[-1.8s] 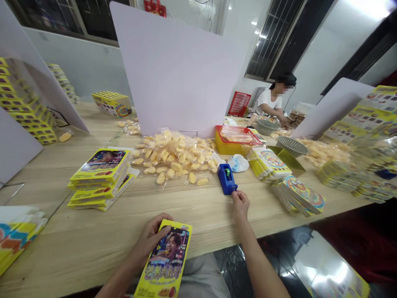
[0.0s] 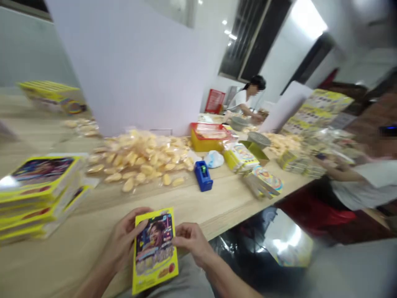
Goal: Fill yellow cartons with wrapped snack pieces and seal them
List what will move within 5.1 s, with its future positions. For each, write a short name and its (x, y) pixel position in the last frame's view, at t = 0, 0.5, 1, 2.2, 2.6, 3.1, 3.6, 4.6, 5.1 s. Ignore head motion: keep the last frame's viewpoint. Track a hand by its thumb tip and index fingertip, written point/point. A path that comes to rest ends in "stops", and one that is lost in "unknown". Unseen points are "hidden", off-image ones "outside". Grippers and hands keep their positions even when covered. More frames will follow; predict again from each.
yellow printed carton: (154, 248) (226, 205) stops
yellow printed carton: (36, 175) (38, 180) (47, 182) (148, 264) (148, 264) (148, 264) (148, 264) (136, 284) (130, 280)
wrapped yellow snack pieces: hidden hidden hidden (139, 179) (143, 206) (148, 214) (150, 212) hidden hidden
left hand: (150, 218)/(149, 210) (63, 178)/(40, 169) (82, 192)/(53, 178) (130, 187)/(129, 188) (145, 199)/(145, 205) (145, 202)/(146, 211) (143, 214)/(141, 217) (135, 235)/(137, 241) (133, 200)/(132, 192)

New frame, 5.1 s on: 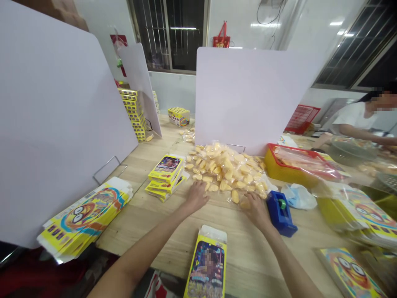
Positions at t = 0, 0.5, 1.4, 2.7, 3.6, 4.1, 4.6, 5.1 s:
yellow printed carton: (207, 267) (207, 267) (207, 267) (205, 283) outside outside outside outside
wrapped yellow snack: (205, 187) (207, 203) (210, 219) (208, 240) hidden hidden hidden hidden
wrapped yellow snack: (244, 203) (229, 212) (223, 224) (214, 242) hidden hidden hidden hidden
wrapped yellow snack: (213, 188) (209, 189) (211, 196) stops
left hand: (209, 198)/(210, 191) (209, 194)/(208, 196) (212, 214)/(213, 209) (207, 241)/(203, 241) (209, 276)/(205, 245) (206, 284)/(204, 259) (212, 264)/(208, 249) (209, 256)/(211, 255)
right hand: (246, 208)/(243, 197) (229, 206)/(230, 210) (226, 223)/(231, 229) (216, 239)/(219, 244) (209, 262)/(204, 252) (229, 275)/(232, 257) (230, 268)/(231, 255) (226, 260)/(227, 265)

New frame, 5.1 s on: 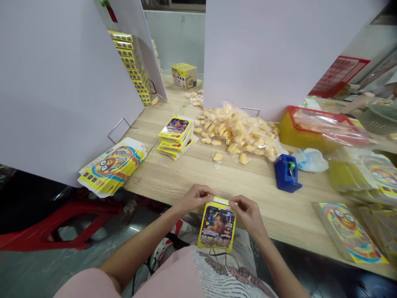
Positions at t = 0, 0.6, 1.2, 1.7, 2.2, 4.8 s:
yellow printed carton: (218, 225) (218, 229) (235, 220) (233, 212) (222, 218) (379, 226)
yellow printed carton: (176, 127) (176, 127) (176, 127) (176, 127) (176, 127) (182, 119)
left hand: (215, 199)/(216, 199) (217, 205)/(215, 209) (224, 204)/(224, 196) (226, 190)/(223, 186) (227, 196)/(226, 190) (190, 127)/(177, 119)
right hand: (230, 203)/(230, 206) (231, 210)/(230, 215) (299, 177)/(297, 180) unknown

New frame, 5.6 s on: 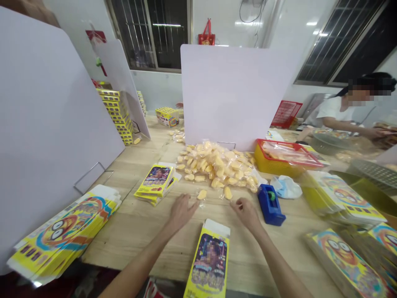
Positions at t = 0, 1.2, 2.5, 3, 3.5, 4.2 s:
yellow printed carton: (209, 262) (209, 262) (206, 234) (208, 225) stops
wrapped yellow snack: (202, 195) (212, 204) hidden hidden hidden hidden
wrapped yellow snack: (228, 193) (225, 210) hidden hidden hidden hidden
wrapped yellow snack pieces: hidden hidden hidden hidden (220, 163) (214, 200)
left hand: (197, 203)/(193, 203) (212, 198)/(212, 204) (194, 232)/(197, 231) (207, 196)/(206, 201) (222, 166)/(216, 166) (212, 187)/(210, 198)
right hand: (232, 204)/(236, 209) (230, 202)/(228, 207) (214, 238)/(213, 237) (223, 187)/(222, 183) (226, 161)/(230, 161) (220, 193)/(220, 198)

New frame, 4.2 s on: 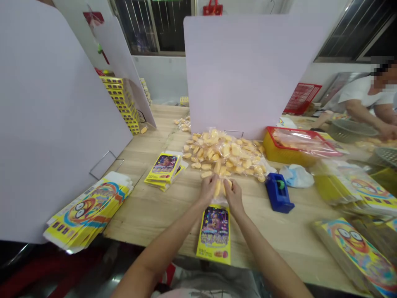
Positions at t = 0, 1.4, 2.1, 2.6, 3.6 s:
yellow printed carton: (215, 232) (224, 255) (217, 256) (211, 269) (216, 278)
wrapped yellow snack pieces: (220, 187) (221, 217) hidden hidden hidden
left hand: (219, 175)/(216, 185) (218, 213)/(218, 216) (212, 238)/(211, 215) (207, 253)/(209, 240) (212, 244)/(211, 246)
right hand: (227, 181)/(226, 186) (228, 218)/(228, 215) (225, 230)/(226, 226) (218, 245)/(217, 232) (230, 248)/(228, 249)

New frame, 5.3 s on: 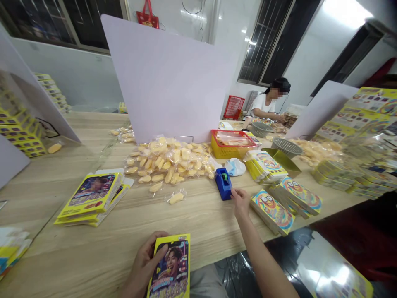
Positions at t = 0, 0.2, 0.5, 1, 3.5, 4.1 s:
yellow printed carton: (171, 267) (168, 268) (161, 278) (162, 288) hidden (266, 207)
yellow printed carton: (90, 194) (90, 194) (90, 194) (90, 194) (98, 193) (166, 273)
left hand: (169, 245)/(168, 236) (168, 242)/(166, 233) (171, 245)/(171, 238) (175, 258)/(178, 247) (123, 197)/(98, 185) (159, 228)/(157, 216)

